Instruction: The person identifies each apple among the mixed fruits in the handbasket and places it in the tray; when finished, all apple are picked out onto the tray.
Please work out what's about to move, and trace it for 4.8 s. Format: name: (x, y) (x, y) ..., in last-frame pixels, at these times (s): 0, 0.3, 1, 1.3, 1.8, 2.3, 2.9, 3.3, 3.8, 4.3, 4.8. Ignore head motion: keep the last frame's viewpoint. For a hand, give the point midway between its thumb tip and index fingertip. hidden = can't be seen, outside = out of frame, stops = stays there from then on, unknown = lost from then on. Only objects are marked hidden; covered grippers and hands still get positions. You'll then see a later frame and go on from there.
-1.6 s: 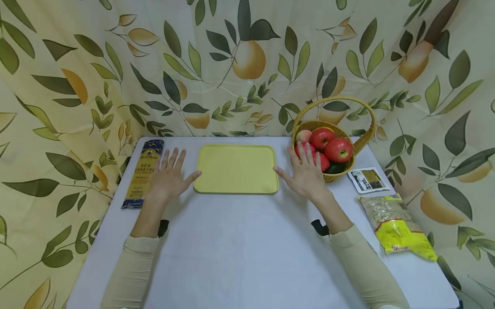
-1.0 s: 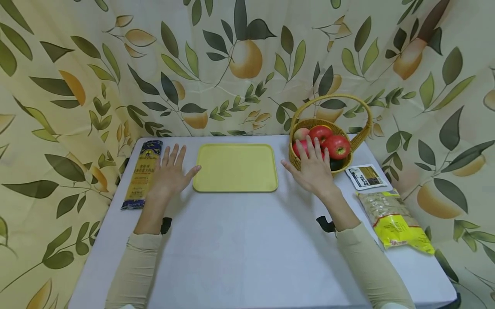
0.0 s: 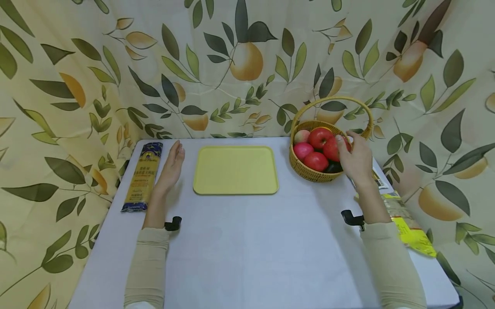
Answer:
red apple with green stem: (334, 149) (334, 149) (334, 149) (336, 150) (335, 150) (338, 148) (333, 143) (313, 138) (292, 137) (269, 136) (253, 138)
left hand: (189, 145) (188, 148) (195, 158) (199, 161) (201, 168) stops
right hand: (351, 135) (362, 135) (361, 142) (359, 142) (358, 143) (361, 142) (356, 135) (335, 130) (314, 127) (290, 127) (272, 129)

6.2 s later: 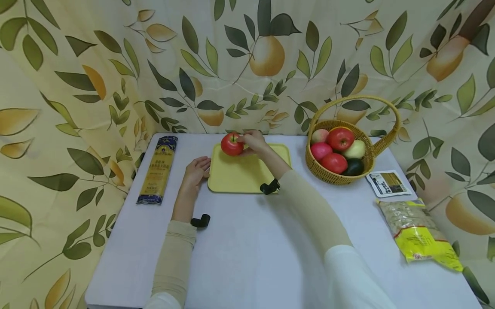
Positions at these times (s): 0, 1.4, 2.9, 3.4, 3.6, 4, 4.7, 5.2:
red apple with green stem: (232, 144) (226, 153) stops
right hand: (248, 137) (241, 147) (313, 121) (347, 117) (356, 116) (363, 124) stops

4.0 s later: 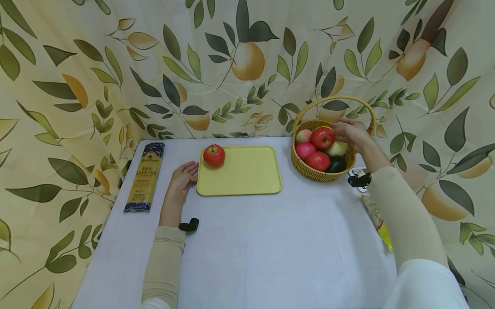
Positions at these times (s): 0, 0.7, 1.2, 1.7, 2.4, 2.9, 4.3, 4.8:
red apple with dark stem: (323, 138) (323, 138) (321, 137) (321, 137) (324, 137) (319, 139) (274, 139) (261, 139)
right hand: (343, 123) (341, 128) (343, 126) (343, 126) (345, 127) (339, 128) (293, 129) (278, 131)

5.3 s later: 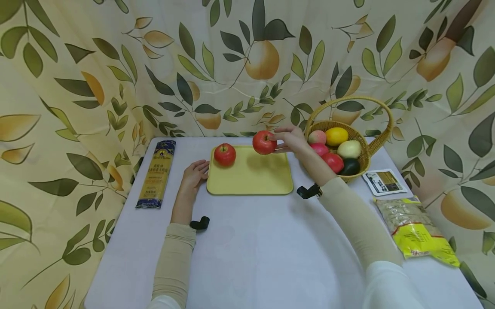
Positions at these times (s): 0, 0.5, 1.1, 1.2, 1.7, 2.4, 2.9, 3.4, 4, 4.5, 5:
red apple with dark stem: (265, 142) (260, 146) (258, 149) stops
right hand: (281, 134) (276, 138) (273, 141) (273, 141) (272, 144) (278, 141) (295, 130) (318, 133) (340, 143) (342, 149) (338, 152)

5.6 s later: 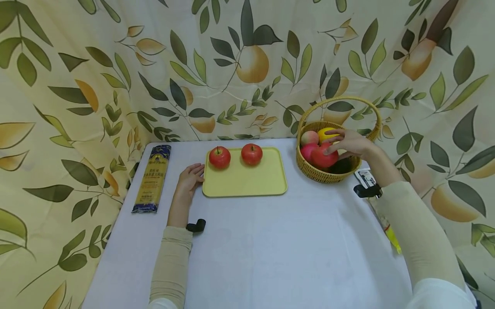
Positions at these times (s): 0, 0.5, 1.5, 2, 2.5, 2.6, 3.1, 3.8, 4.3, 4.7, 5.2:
large red apple: (324, 155) (311, 149) (272, 150) (252, 155) (238, 164) (237, 164) (227, 172) (223, 178) stops
right hand: (332, 142) (323, 137) (288, 138) (268, 146) (251, 153) (248, 155) (239, 164) (233, 170) (243, 162) (262, 148) (287, 130)

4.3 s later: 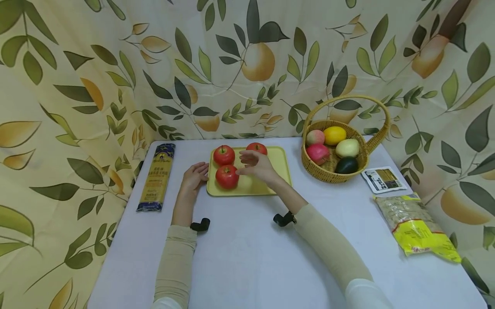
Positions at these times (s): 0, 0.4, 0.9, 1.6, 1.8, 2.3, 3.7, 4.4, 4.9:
right hand: (247, 162) (267, 147) (293, 129) (321, 126) (324, 130) (328, 144) (330, 139) (333, 137) (324, 142)

